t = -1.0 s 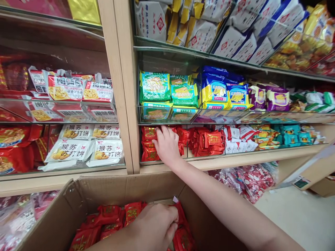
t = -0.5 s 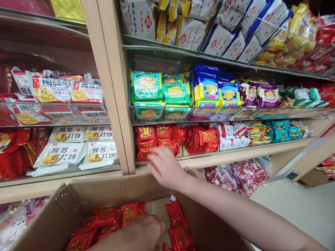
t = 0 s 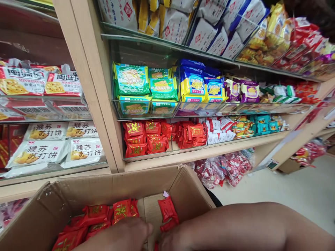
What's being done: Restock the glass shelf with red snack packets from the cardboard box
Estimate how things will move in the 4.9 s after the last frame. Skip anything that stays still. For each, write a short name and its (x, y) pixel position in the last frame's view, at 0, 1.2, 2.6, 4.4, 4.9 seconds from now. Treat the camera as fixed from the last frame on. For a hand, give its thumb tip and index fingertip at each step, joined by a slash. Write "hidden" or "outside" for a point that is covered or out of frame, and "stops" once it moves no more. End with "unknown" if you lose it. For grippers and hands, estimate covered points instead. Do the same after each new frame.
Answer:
red snack packet with gold lettering: hidden (158, 177) (152, 173) hidden hidden
left hand: outside/(150, 247) (160, 171)/(152, 168) (143, 163)/(143, 168) unknown
right hand: outside (167, 162)/(168, 170) (151, 192)/(155, 177) (156, 231)/(156, 215) outside

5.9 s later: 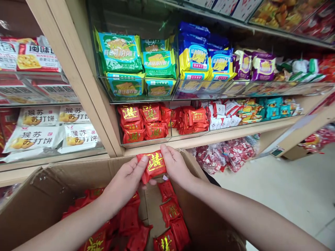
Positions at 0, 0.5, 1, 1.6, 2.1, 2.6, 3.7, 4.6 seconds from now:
red snack packet with gold lettering: (153, 165) (153, 165) (153, 170) (158, 143) (139, 114) (158, 185) (146, 109) (128, 114)
left hand: (152, 157)/(154, 164) (151, 158)/(153, 164) (153, 165)/(153, 169) (159, 186)/(160, 189) (151, 210)/(153, 218) unknown
right hand: (162, 146)/(160, 158) (162, 146)/(165, 157) (158, 175)/(154, 161) (163, 149)/(168, 140) (142, 118)/(151, 115) (171, 186)/(161, 182) (157, 115)/(153, 109) (138, 113)/(136, 107)

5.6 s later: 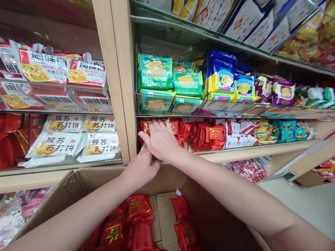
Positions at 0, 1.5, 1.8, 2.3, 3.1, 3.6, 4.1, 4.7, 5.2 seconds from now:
red snack packet with gold lettering: (181, 207) (181, 221) (182, 223) (180, 182) (174, 168) (168, 170) (172, 162) (173, 174) (165, 165)
left hand: (159, 158)/(159, 142) (179, 221)/(190, 210) (173, 216)/(175, 199) (184, 174)/(182, 177) (165, 158)/(161, 163) (157, 152)/(155, 163) (168, 158)/(173, 168) (179, 170)/(177, 164) (178, 173)/(174, 174)
right hand: (141, 131)/(149, 121) (170, 227)/(176, 211) (176, 235)/(180, 212) (185, 175)/(182, 176) (181, 154)/(181, 164) (179, 154)/(174, 165) (177, 174)/(180, 177) (176, 183)/(169, 170) (173, 171)/(171, 168)

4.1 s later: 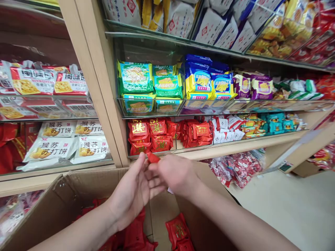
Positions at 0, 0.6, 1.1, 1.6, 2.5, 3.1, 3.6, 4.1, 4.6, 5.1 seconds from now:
red snack packet with gold lettering: (153, 159) (155, 170) (149, 162) (156, 128) stops
red snack packet with gold lettering: (178, 229) (178, 229) (178, 229) (178, 229) (178, 229) (175, 224) (170, 208) (163, 187) (159, 185) (158, 176)
red snack packet with gold lettering: (185, 246) (185, 246) (185, 246) (185, 246) (185, 246) hidden hidden (165, 176) (165, 188) (165, 172)
left hand: (149, 156)/(153, 164) (159, 166)/(159, 161) (158, 169)/(156, 170) (170, 215)/(168, 213) (173, 249)/(174, 248) unknown
right hand: (156, 169)/(161, 172) (155, 177)/(153, 166) (155, 168)/(155, 165) (161, 126)/(161, 127) (142, 127)/(154, 122) outside/(174, 248) outside/(173, 241) (162, 176)/(168, 175) (160, 166)/(164, 173) (157, 175)/(159, 169)

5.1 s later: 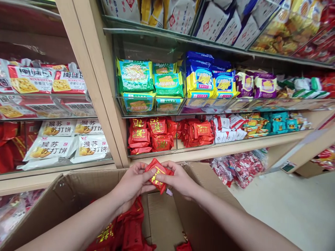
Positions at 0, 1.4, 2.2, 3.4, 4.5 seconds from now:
red snack packet with gold lettering: (158, 176) (151, 166) (150, 167) (149, 168) (149, 159)
red snack packet with gold lettering: (165, 172) (129, 131) (134, 133) (135, 128) (137, 127)
left hand: (160, 168)/(151, 170) (148, 149)/(145, 154) (149, 153)/(147, 155) (147, 155)/(145, 158) (149, 147)/(147, 151)
right hand: (157, 175)/(159, 168) (136, 134)/(135, 129) (138, 136)/(139, 133) (141, 132)/(142, 133) (152, 140)/(152, 133)

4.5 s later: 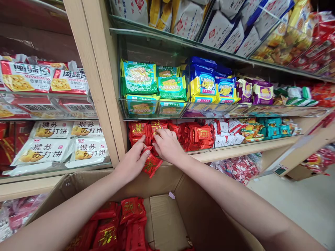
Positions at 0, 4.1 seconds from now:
red snack packet with gold lettering: (151, 164) (190, 169)
left hand: (151, 151)/(149, 155) (193, 172)/(187, 168)

